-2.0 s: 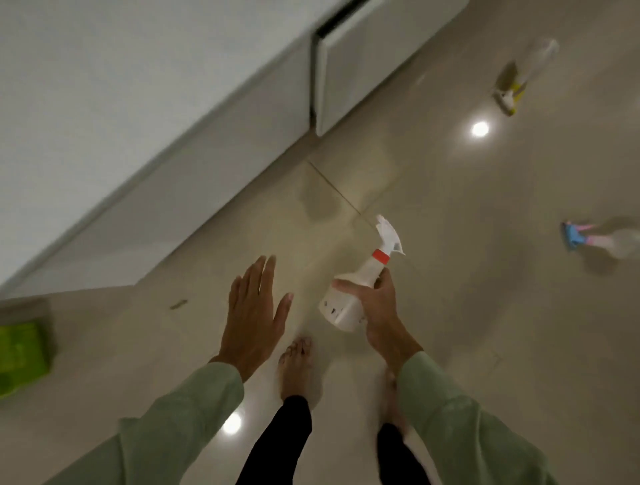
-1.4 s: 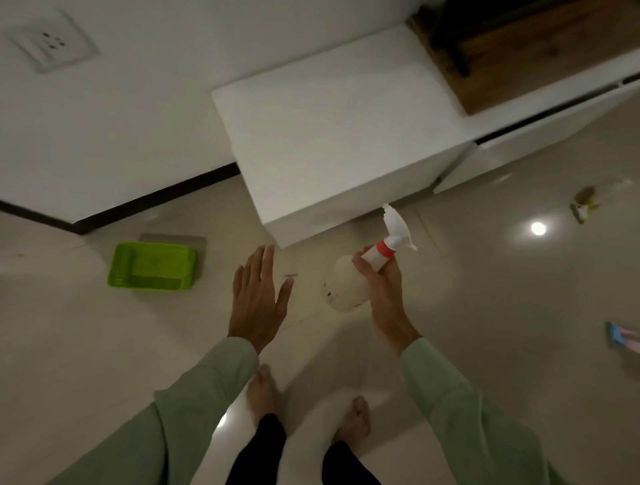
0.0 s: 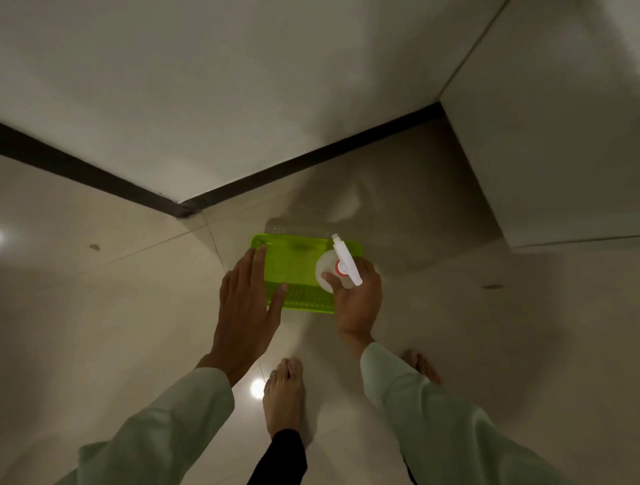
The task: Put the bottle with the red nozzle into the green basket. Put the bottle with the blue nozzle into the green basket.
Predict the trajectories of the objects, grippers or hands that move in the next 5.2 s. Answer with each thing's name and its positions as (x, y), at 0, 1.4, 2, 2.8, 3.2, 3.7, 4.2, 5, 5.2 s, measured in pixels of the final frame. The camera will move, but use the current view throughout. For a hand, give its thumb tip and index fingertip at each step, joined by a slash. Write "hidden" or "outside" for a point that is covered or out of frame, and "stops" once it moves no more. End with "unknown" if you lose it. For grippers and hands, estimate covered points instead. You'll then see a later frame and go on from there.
left hand: (282, 285)/(262, 251) (403, 279)/(383, 217) unknown
right hand: (321, 275)/(343, 261) (467, 294)/(510, 257) unknown

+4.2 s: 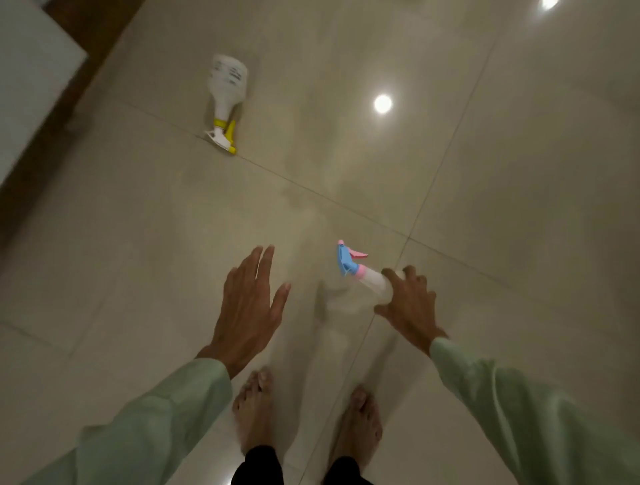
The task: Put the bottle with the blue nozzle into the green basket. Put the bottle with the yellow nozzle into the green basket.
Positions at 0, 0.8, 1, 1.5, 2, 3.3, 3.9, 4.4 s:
spray bottle with blue and pink nozzle: (374, 280) hidden hidden hidden hidden outside outside outside

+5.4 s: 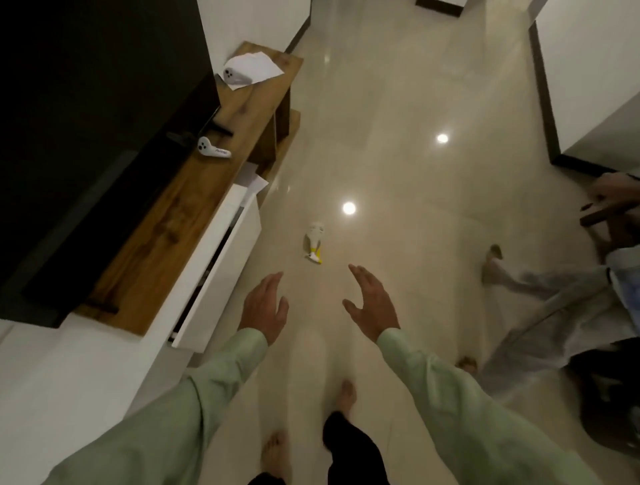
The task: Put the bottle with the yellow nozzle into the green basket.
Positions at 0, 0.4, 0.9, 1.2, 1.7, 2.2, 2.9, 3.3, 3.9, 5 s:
spray bottle with yellow nozzle: (315, 241) (315, 241) (315, 241) (316, 245) (314, 217) (284, 189) (116, 441) outside outside outside
left hand: (283, 300)/(281, 275) (309, 240)/(302, 228) (306, 229)/(299, 222) (304, 242)/(298, 235) (296, 229)/(287, 221) (266, 213)/(244, 204) outside outside unknown
right hand: (346, 303)/(353, 266) (351, 231)/(341, 207) (339, 231)/(318, 220) (324, 241)/(310, 240) (324, 223)/(316, 214) (295, 201)/(283, 188) outside/(102, 445) outside outside outside

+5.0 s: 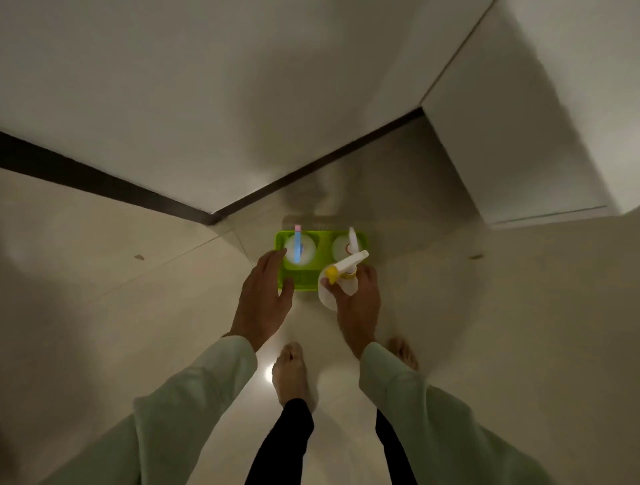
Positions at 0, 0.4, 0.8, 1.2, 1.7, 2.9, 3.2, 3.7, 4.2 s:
spray bottle with yellow nozzle: (338, 283) (323, 269) stops
left hand: (287, 280)/(285, 251) (284, 278)/(283, 256) (288, 283)/(288, 261) (313, 277)/(311, 274) (321, 278)/(316, 263) (299, 240)/(289, 240) (301, 244)/(290, 245) (297, 243)/(290, 245) (278, 258)/(265, 249)
right hand: (322, 281)/(342, 266) (312, 269)/(330, 261) (312, 276)/(330, 269) (327, 284)/(333, 262) (324, 280)/(328, 281) (354, 244)/(359, 243) (355, 241)/(360, 244) (360, 246)/(371, 247) (365, 257)/(375, 248)

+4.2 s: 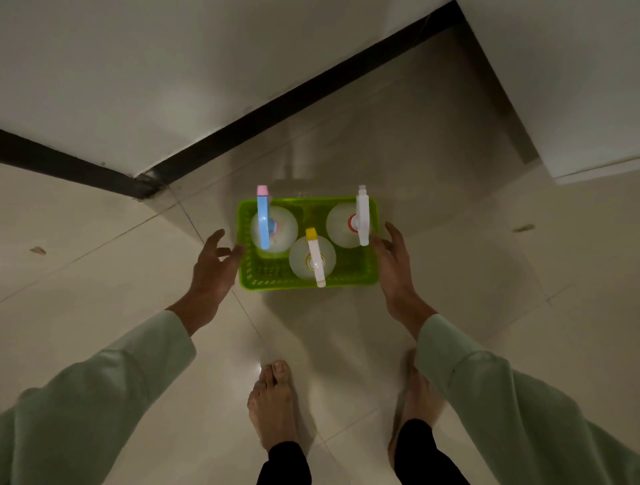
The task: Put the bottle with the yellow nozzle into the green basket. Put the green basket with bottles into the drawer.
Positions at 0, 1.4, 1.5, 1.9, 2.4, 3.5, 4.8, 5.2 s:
spray bottle with red collar and white nozzle: (349, 224) hidden hidden hidden outside outside stops
spray bottle with blue and pink nozzle: (272, 228) hidden hidden hidden outside outside stops
spray bottle with yellow nozzle: (313, 257) hidden hidden hidden outside outside stops
green plastic basket: (308, 243) hidden hidden hidden outside outside stops

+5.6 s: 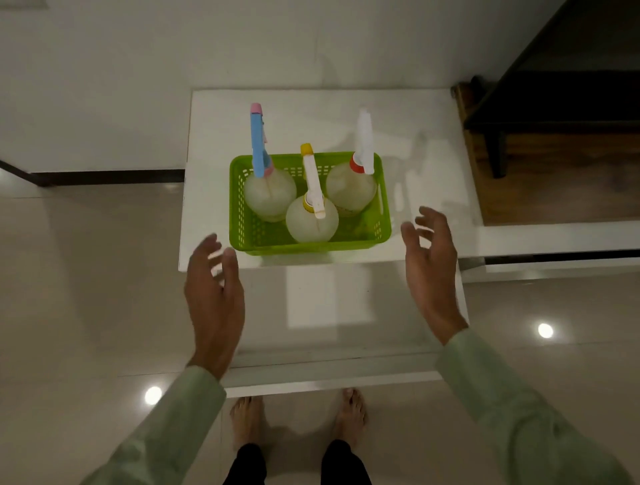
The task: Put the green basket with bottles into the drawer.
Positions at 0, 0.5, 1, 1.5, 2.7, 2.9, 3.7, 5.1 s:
spray bottle with red collar and white nozzle: (353, 179) (357, 189) (388, 288) (380, 307) (355, 306) stops
spray bottle with blue and pink nozzle: (268, 185) (269, 198) (289, 299) (302, 313) (295, 308) (297, 306) stops
spray bottle with yellow nozzle: (312, 212) (316, 227) (344, 340) (345, 346) (327, 329) stops
green plastic basket: (310, 203) (312, 214) (339, 320) (341, 331) (325, 319) stops
left hand: (230, 251)/(216, 236) (235, 242)/(236, 211) (257, 351)/(254, 319) (277, 358)/(270, 331) (278, 339)/(270, 323) (273, 332)/(266, 314) (304, 301)/(296, 312) (295, 381)/(288, 366)
right hand: (404, 227)/(418, 211) (394, 232)/(384, 196) (428, 339)/(417, 294) (409, 347)/(403, 320) (376, 327)/(374, 313) (377, 320)/(381, 302) (363, 303)/(366, 306) (349, 372)/(360, 356)

